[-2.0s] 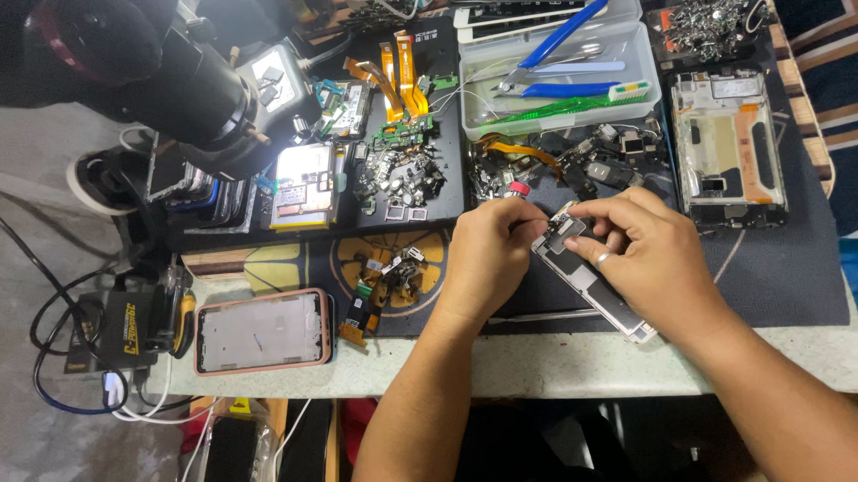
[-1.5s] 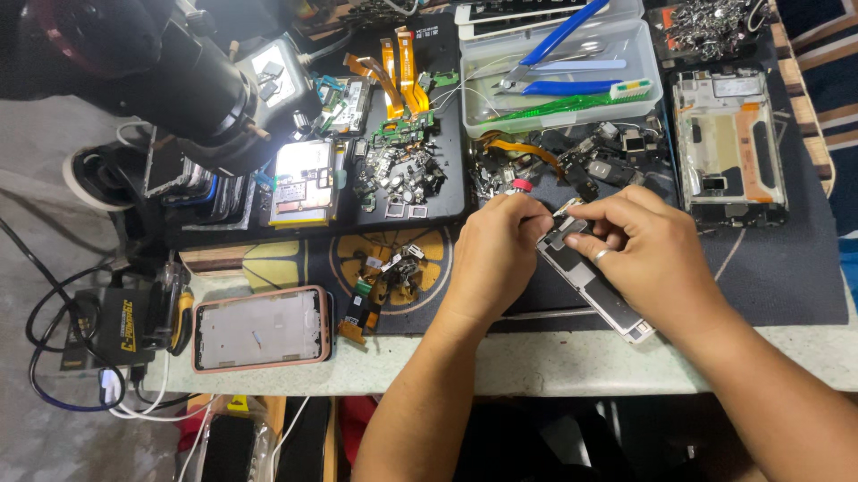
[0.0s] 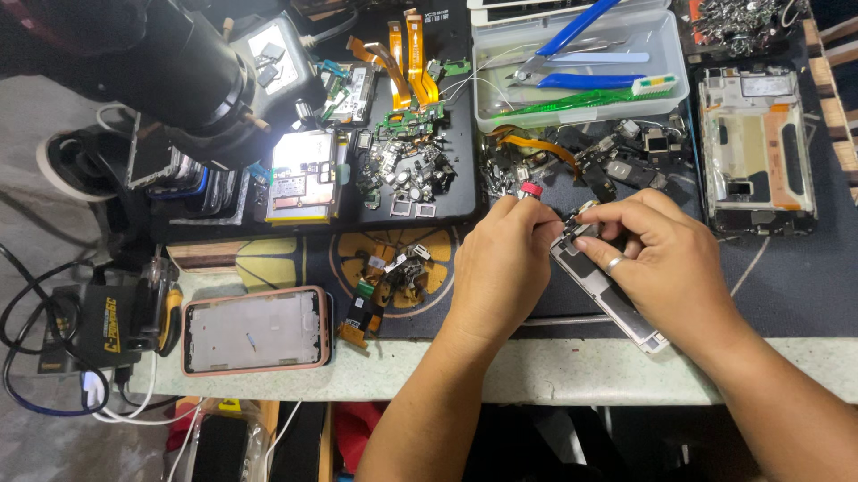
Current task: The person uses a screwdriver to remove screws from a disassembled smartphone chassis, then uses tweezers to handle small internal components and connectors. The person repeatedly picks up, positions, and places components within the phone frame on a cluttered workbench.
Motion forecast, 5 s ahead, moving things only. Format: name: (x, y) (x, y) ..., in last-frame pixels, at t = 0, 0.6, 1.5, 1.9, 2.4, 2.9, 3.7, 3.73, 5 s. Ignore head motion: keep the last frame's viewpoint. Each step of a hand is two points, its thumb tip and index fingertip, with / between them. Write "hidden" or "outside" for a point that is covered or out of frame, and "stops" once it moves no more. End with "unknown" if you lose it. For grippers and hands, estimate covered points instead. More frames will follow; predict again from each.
red-capped precision screwdriver: (528, 195) (532, 195) (547, 191) (545, 191) (552, 190) (571, 200) (571, 198) (569, 197) (588, 214)
white phone screen assembly with dark backplate: (610, 283) (607, 283) (620, 277) (622, 278) (622, 277) (618, 281) (623, 285) (623, 282) (631, 283)
left hand: (555, 225)/(551, 227) (560, 226)/(553, 226) (567, 230)/(568, 225) (570, 229)/(561, 228) (584, 238)/(573, 226) (586, 235)/(573, 236) (573, 227)/(566, 233) (572, 227)/(564, 232) (580, 246)/(567, 250)
right hand: (579, 250)/(582, 219) (577, 244)/(584, 216) (596, 230)/(594, 223) (595, 227)/(589, 212) (598, 222)/(597, 219) (596, 228)/(603, 220) (602, 223)/(606, 216) (611, 218)/(613, 210) outside

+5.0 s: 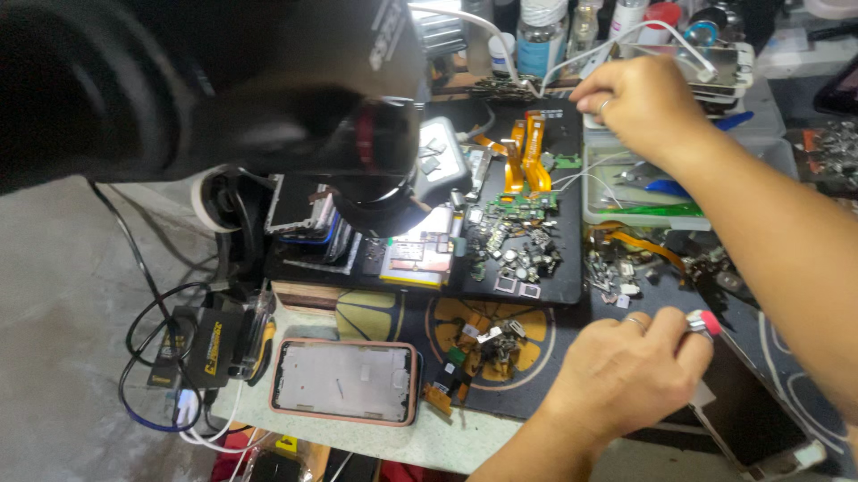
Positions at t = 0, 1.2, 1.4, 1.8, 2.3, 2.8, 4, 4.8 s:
red-capped precision screwdriver: (697, 323) (647, 300) (645, 303) (639, 305) (632, 302) (634, 302) (639, 270) (690, 322)
white phone screen assembly with dark backplate: (745, 402) (740, 390) (734, 387) (730, 382) (721, 374) (725, 375) (729, 383) (735, 388)
left hand: (686, 352)/(671, 354) (691, 353)/(674, 327) (669, 344)/(666, 334) (660, 346)/(654, 343) (656, 342)/(647, 339) (646, 345)/(650, 333) (644, 295)/(662, 294) (696, 320)/(691, 299)
right hand: (580, 99)/(572, 91) (706, 413)/(729, 347) (711, 413)/(728, 345) (709, 414)/(710, 330) (703, 409)/(697, 350) (705, 408)/(697, 351) (706, 414)/(708, 344) (706, 424)/(702, 343)

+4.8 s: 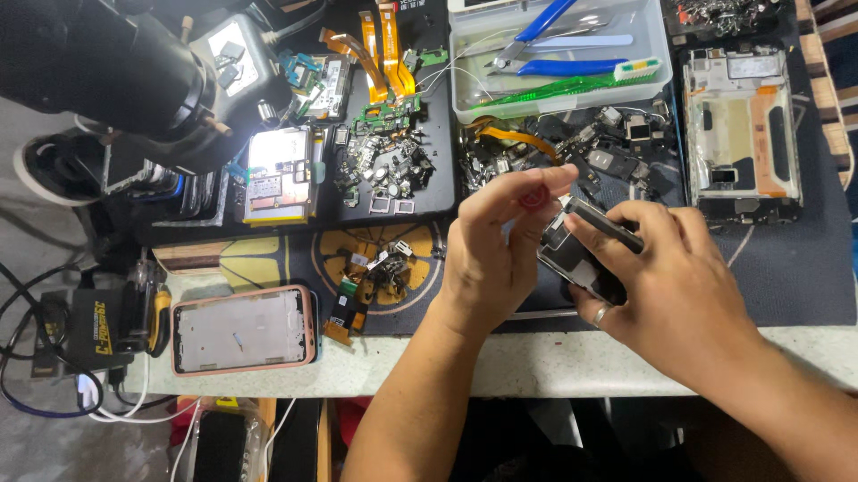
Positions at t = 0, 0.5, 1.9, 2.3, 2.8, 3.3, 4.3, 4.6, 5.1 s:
red-capped precision screwdriver: (535, 202) (547, 204) hidden hidden (581, 188) (578, 186) (567, 168) (568, 173) (565, 199)
white phone screen assembly with dark backplate: (605, 261) (608, 256) (626, 263) (631, 261) (629, 264) (626, 262) stops
left hand: (547, 199)/(525, 177) (559, 200)/(540, 178) (591, 193)/(636, 141) (609, 185)/(626, 130) (603, 181)/(620, 135) (594, 185)/(611, 125) (582, 173)/(570, 111) (584, 179)/(576, 120) (596, 187)/(604, 134)
right hand: (584, 301)/(571, 223) (586, 301)/(572, 224) (587, 299)/(579, 229) (590, 300)/(579, 231) (591, 306)/(579, 232) (588, 308)/(582, 228) (588, 305)/(576, 232) (589, 303)/(575, 232) (588, 304)/(580, 238)

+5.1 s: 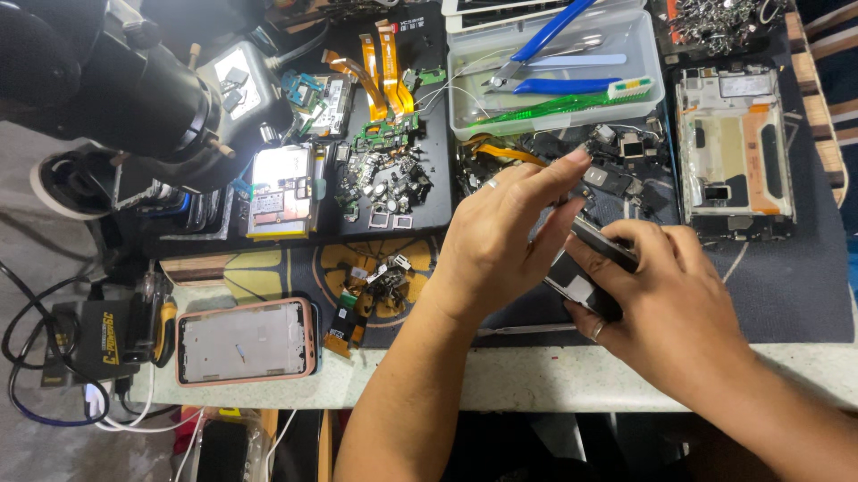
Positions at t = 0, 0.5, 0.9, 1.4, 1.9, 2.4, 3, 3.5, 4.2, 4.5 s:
red-capped precision screwdriver: (547, 214) hidden hidden hidden hidden (524, 199) (517, 203) (516, 211) (493, 202) (456, 190)
white phone screen assembly with dark backplate: (601, 272) (601, 269) (601, 267) (602, 269) (602, 272) (596, 270) (598, 274) (612, 283) (612, 295) (607, 291)
left hand: (579, 202)/(579, 153) (558, 204)/(538, 167) (562, 211)/(550, 172) (568, 205)/(562, 166) (571, 211)/(568, 170) (544, 193)/(526, 155) (538, 198)/(518, 163) (542, 198)/(522, 163) (518, 191)/(491, 157) (486, 186)/(439, 159)
right hand: (578, 314)/(570, 250) (575, 307)/(567, 248) (572, 308)/(566, 251) (577, 312)/(567, 247) (577, 313)/(571, 250) (580, 314)/(577, 254) (588, 332)/(588, 265) (680, 317)/(704, 326) (590, 298)/(551, 231) (579, 271)/(529, 214)

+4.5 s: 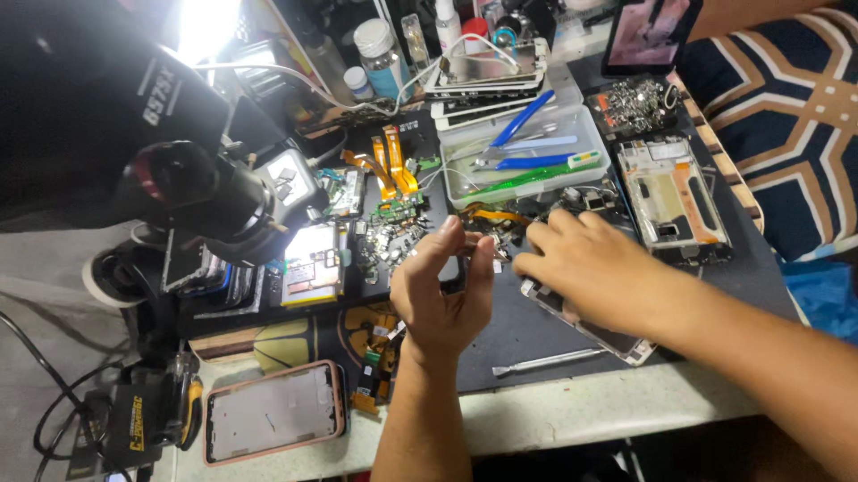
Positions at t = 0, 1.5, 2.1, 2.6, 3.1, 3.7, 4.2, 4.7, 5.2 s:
red-capped precision screwdriver: (465, 245) hidden hidden hidden hidden hidden hidden hidden (543, 242)
white phone screen assembly with dark backplate: (590, 312) (592, 310) (596, 304) (596, 304) (595, 304) (599, 298) stops
left hand: (486, 242)/(453, 223) (530, 251)/(515, 223) (537, 258)/(528, 231) (540, 255)/(531, 230) (541, 253)/(527, 221) (545, 256)/(546, 223) (539, 254)/(553, 220) (545, 250)/(539, 214) (556, 255)/(549, 217)
right hand: (568, 308)/(520, 265) (628, 369)/(621, 297) (625, 366)/(621, 296) (625, 365)/(619, 294) (625, 363)/(617, 293) (624, 359)/(627, 294) (622, 356)/(624, 286) (620, 355)/(625, 288) (620, 353)/(630, 290)

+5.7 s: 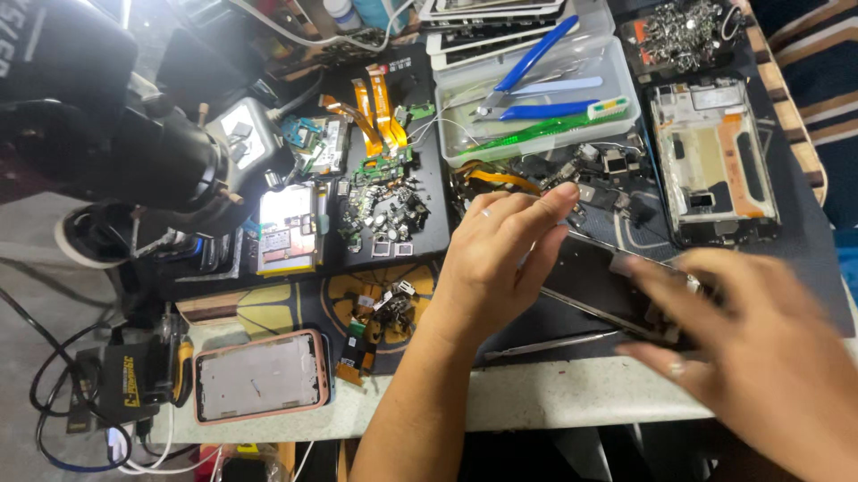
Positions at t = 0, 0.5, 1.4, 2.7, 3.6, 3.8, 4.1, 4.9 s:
red-capped precision screwdriver: hidden hidden (548, 225) (533, 211) (528, 230) (532, 240) (530, 237) (542, 242)
white phone screen assembly with dark backplate: (611, 285) (605, 280) (612, 284) (597, 286) (600, 279) (600, 281) (599, 279) (590, 280)
left hand: (558, 225)/(566, 186) (551, 226)/(564, 192) (562, 229)/(567, 191) (553, 224)/(523, 174) (544, 227)/(530, 187) (547, 234)/(540, 197) (544, 231)/(539, 197) (541, 241)/(545, 217)
right hand: (619, 347)/(624, 255) (567, 320)/(557, 265) (564, 308)/(562, 269) (560, 271)/(572, 256) (557, 309)/(569, 253) stops

